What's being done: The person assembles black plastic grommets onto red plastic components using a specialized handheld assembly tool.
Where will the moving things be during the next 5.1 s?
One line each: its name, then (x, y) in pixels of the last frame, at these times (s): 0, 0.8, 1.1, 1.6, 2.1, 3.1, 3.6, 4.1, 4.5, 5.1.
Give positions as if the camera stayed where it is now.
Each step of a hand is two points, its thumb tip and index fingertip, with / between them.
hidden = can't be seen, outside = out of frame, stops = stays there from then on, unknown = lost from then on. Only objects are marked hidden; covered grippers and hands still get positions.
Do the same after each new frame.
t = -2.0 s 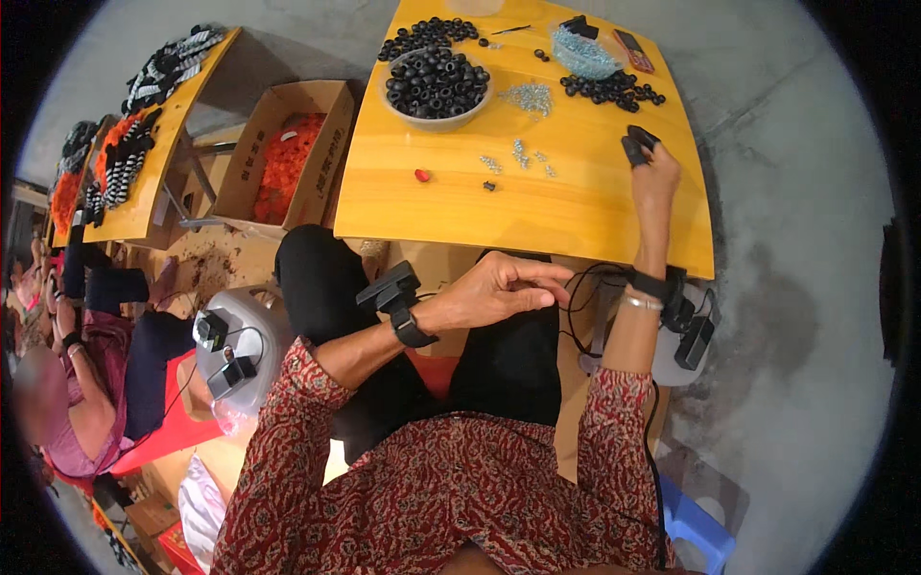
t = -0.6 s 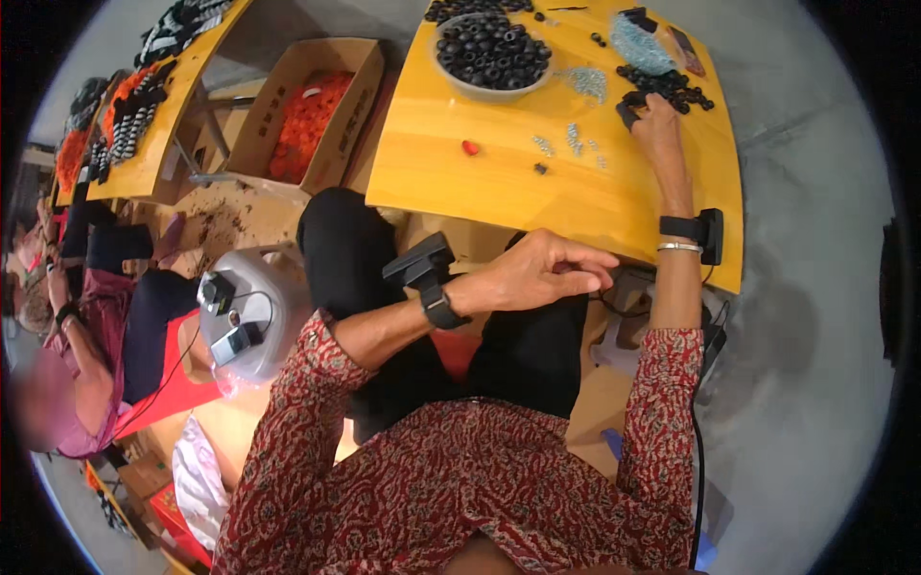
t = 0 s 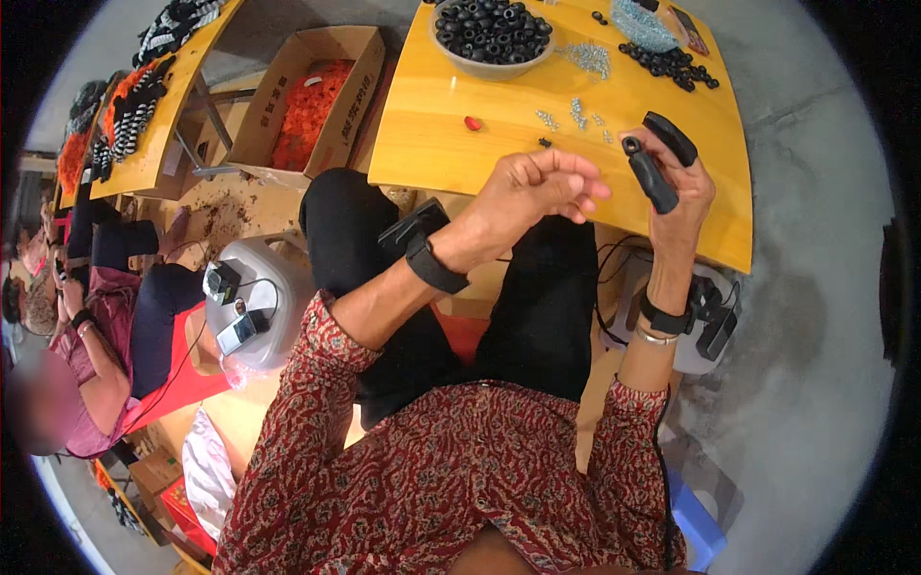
black plastic grommet: (632, 145) (589, 181) (579, 182) (578, 164) (568, 149) (592, 188) (595, 199) (597, 205) (597, 209) (577, 207)
left hand: (578, 181)/(597, 178) (576, 173)/(588, 160) (568, 179)/(585, 164) (559, 164)/(579, 154) (549, 147)/(570, 137) (577, 186)/(594, 173) (579, 193)/(597, 187) (581, 198)/(600, 191) (583, 204)/(599, 199) (568, 206)/(588, 197)
right hand: (637, 154)/(646, 126) (604, 192)/(602, 161) (616, 155)/(619, 132) (602, 85)/(610, 84) (610, 89)/(614, 86) (612, 206)/(615, 187) (609, 217)/(618, 196) (618, 223)/(625, 201) (613, 221)/(617, 200) (588, 168)/(593, 153)

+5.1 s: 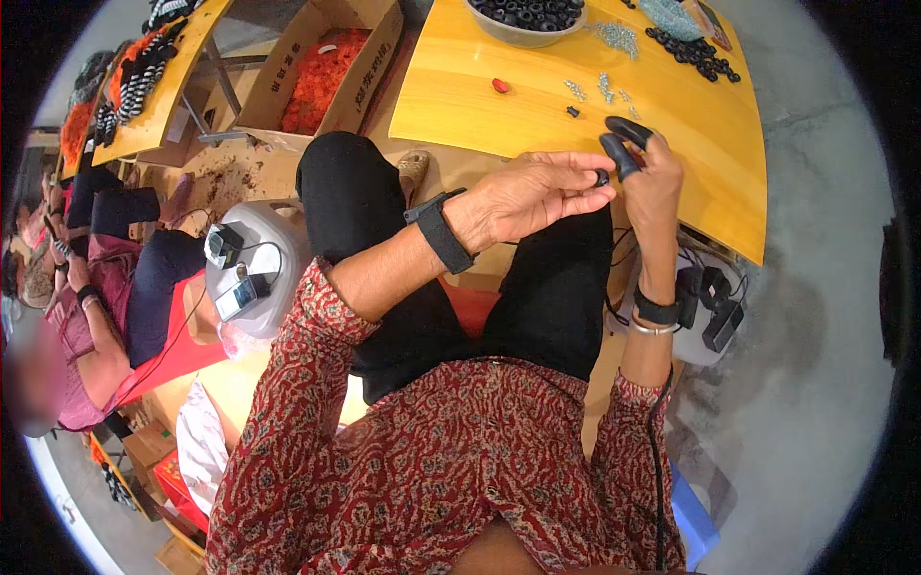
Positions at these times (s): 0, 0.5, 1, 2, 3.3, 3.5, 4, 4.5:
black plastic grommet: (602, 177) (596, 174) (579, 155) (597, 177) (603, 187) (604, 188) (614, 181) (615, 170)
small black star-shaped insert: (573, 111) (573, 111) (568, 109) (608, 164) (620, 173) (622, 174) (632, 171) (628, 184)
left hand: (593, 174)/(613, 168) (590, 171)/(602, 166) (573, 157)/(588, 150) (593, 152)/(607, 163) (606, 160)/(615, 176) (609, 164)/(614, 179) (608, 165)/(620, 173) (602, 160)/(617, 162)
right hand: (613, 141)/(618, 127) (593, 134)/(602, 129) (590, 132)/(594, 119) (619, 183)/(630, 164) (629, 192)/(639, 172) (628, 191)/(639, 172) (634, 188)/(645, 171) (632, 198)/(643, 186)

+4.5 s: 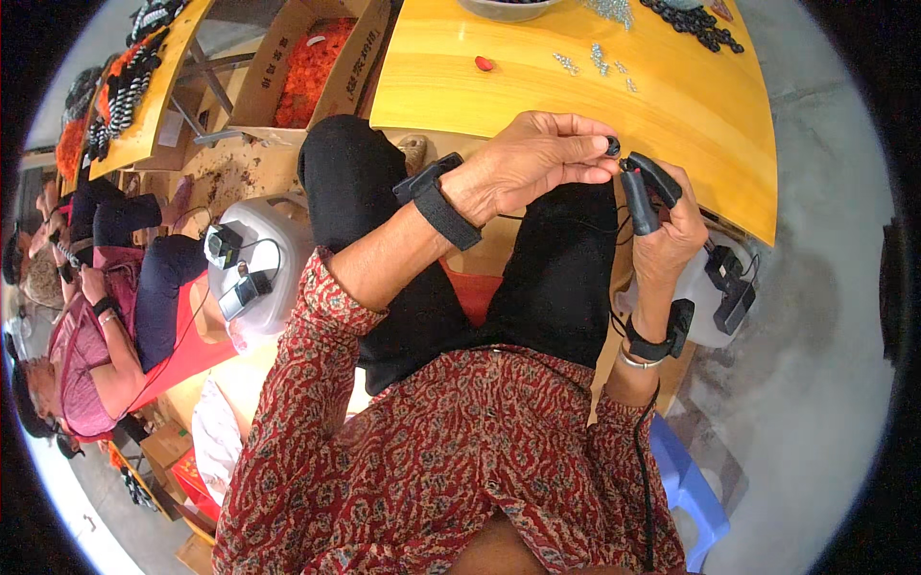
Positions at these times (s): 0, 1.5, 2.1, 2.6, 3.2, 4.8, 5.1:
black plastic grommet: (612, 147) (615, 157) (617, 155) (617, 155) (611, 174) (617, 189) (615, 189)
left hand: (597, 137)/(614, 138) (611, 155)/(620, 150) (612, 157)/(620, 149) (615, 160)/(620, 149) (612, 179)/(619, 170) stops
right hand: (632, 177)/(644, 164) (629, 184)/(641, 172) (630, 180)/(642, 169) (627, 182)/(641, 174) (609, 202)/(635, 169) (598, 205)/(614, 174) (600, 206)/(614, 173)

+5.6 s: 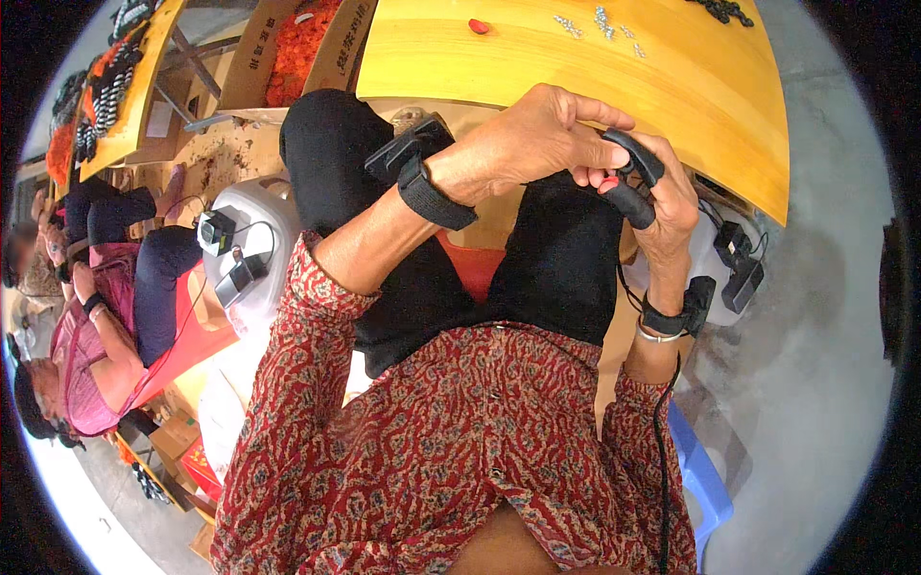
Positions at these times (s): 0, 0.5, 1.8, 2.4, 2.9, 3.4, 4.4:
black plastic grommet: (626, 165) (642, 175) (662, 207) (665, 208) (661, 208) (688, 204) hidden
left hand: (626, 154)/(630, 131) (637, 176)/(657, 142) (633, 246)/(680, 185) (642, 254)/(686, 186) (641, 245)/(678, 182) (647, 245)/(690, 137) (654, 195)/(673, 179)
right hand: (602, 179)/(617, 142) (614, 182)/(639, 150) (638, 197)/(667, 178) (644, 210)/(671, 188) (640, 211)/(671, 182) (662, 204)/(689, 184) (801, 215)/(819, 208)

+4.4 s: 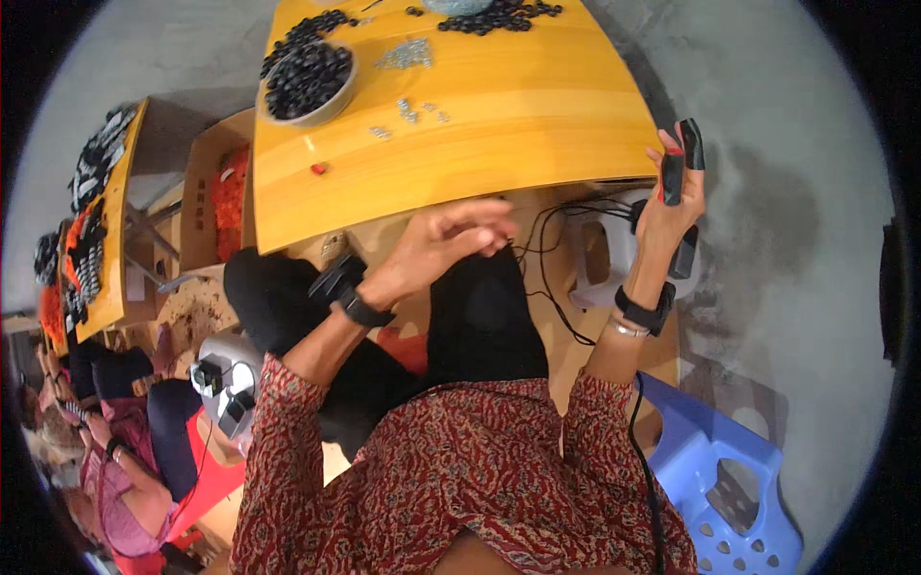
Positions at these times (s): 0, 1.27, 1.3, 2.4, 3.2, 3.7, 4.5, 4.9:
bunch of black grommets: (514, 14) (514, 14) (514, 14) (514, 14) (501, 19) (499, 23) (499, 34) (497, 44)
left hand: (490, 235)/(508, 210) (542, 223)/(550, 247) (540, 223)/(548, 247) (469, 215)/(489, 190) (481, 240)/(505, 218) (482, 242)/(506, 217) (475, 238)/(499, 216) (474, 235)/(498, 212)
right hand: (668, 155)/(685, 134) (524, 193)/(547, 139) (521, 193)/(542, 141) (597, 20)/(599, 18) (536, 14)/outside (531, 22)/(533, 8) (525, 44)/(522, 27) (522, 43)/(513, 36)

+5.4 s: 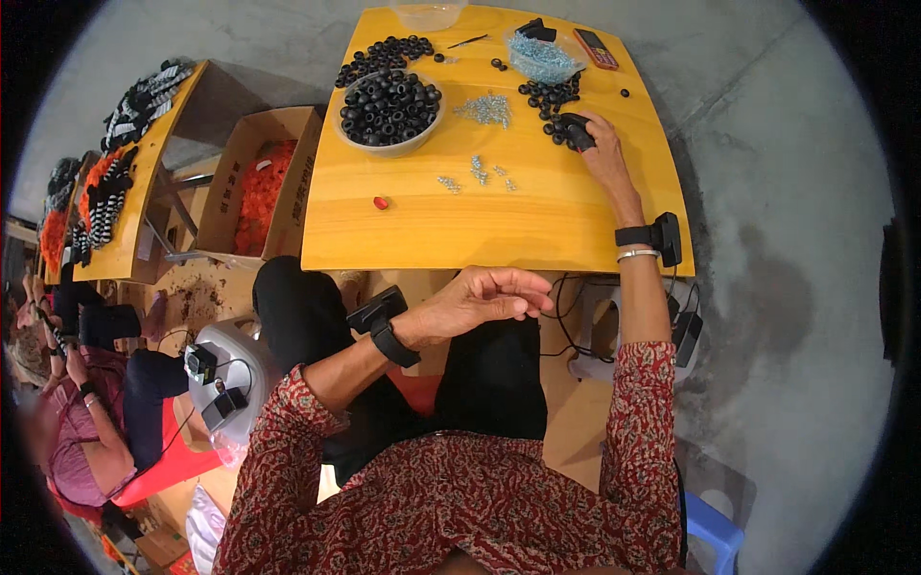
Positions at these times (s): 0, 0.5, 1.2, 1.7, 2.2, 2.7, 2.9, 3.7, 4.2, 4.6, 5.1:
black plastic grommet: (625, 92) (625, 92) (625, 92) (625, 92) (625, 112) (625, 135) (561, 187) (513, 205) (464, 224) (465, 237) (482, 260)
left hand: (526, 305)/(550, 288) (524, 302)/(548, 285) (526, 305)/(550, 290) (524, 315)/(547, 300) (531, 323)/(552, 308) (514, 282)/(536, 264) (491, 218)/(500, 185) (476, 211)/(488, 200) (463, 215)/(476, 204) (494, 244)/(511, 231) (518, 269)/(525, 266)
right hand: (582, 137)/(574, 122) (593, 121)/(584, 125) (618, 122)/(593, 116) (641, 109)/(644, 97) (624, 109)/(623, 95) (633, 140)/(621, 120) (578, 192)/(556, 166) (510, 217)/(519, 181) (513, 244)/(519, 203) (578, 275)/(499, 231) (589, 277)/(515, 232)

